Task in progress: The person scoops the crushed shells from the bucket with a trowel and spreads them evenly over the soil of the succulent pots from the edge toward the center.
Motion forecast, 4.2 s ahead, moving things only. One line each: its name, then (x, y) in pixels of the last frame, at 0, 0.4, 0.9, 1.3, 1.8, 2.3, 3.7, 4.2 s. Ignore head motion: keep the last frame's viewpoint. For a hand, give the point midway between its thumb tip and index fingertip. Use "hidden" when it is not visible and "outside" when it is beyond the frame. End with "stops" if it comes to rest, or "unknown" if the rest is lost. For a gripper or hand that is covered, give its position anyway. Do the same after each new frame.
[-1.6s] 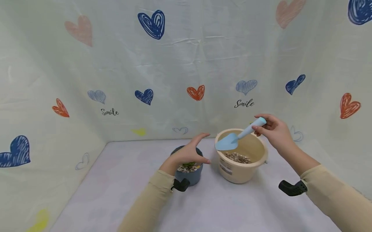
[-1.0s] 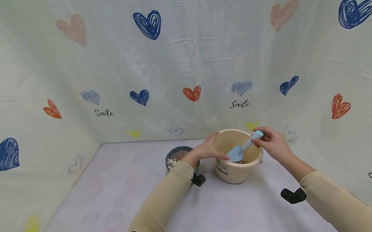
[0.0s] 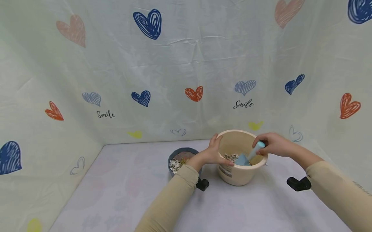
light blue plastic trowel: (249, 157) (249, 158) (246, 159) (244, 159) (241, 157) (240, 154) (244, 151) (245, 151)
right hand: (255, 151) (249, 156) (246, 156) (245, 154) (242, 151) (247, 147) (260, 146) (262, 146)

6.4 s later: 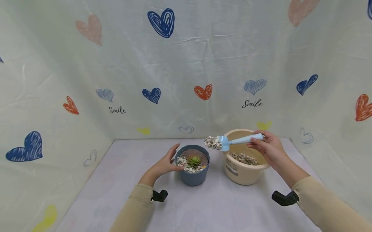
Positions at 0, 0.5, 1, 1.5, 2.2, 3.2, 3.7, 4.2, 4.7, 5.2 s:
light blue plastic trowel: (233, 142) (221, 145) (216, 147) (212, 147) (205, 149) (198, 150) (197, 149) stops
right hand: (252, 137) (238, 138) (233, 140) (229, 139) (220, 141) (210, 139) (207, 137) (204, 135) (203, 133) (202, 132)

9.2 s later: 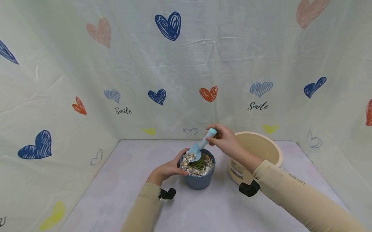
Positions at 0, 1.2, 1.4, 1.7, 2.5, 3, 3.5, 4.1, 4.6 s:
light blue plastic trowel: (200, 146) (199, 146) (199, 147) (199, 147) (200, 145) (211, 140) (234, 136) (261, 138) (268, 149)
left hand: (187, 161) (189, 163) (189, 164) (189, 164) (189, 164) (189, 160) (201, 148) (231, 153) (242, 153)
right hand: (205, 134) (204, 134) (203, 134) (203, 135) (204, 133) (219, 127) (246, 124) (277, 129) (283, 141)

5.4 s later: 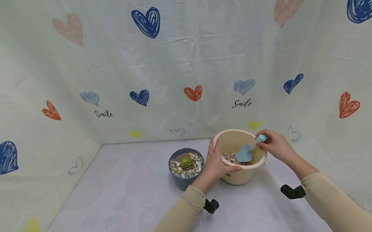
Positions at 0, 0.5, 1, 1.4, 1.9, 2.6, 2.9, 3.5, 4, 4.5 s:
light blue plastic trowel: (251, 149) (250, 150) (246, 158) (242, 158) (239, 156) (246, 153) (245, 154) (241, 153) (238, 155) (237, 156)
right hand: (257, 141) (255, 144) (250, 152) (244, 153) (242, 152) (252, 145) (249, 148) (247, 150) (244, 152) (243, 153)

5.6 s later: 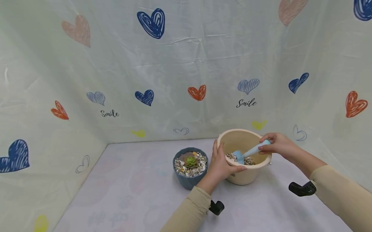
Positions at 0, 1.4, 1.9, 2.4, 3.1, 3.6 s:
light blue plastic trowel: (246, 154) (253, 150) (252, 144) (241, 141) (218, 143) (210, 146)
right hand: (258, 147) (271, 146) (272, 140) (261, 136) (236, 137) (228, 139)

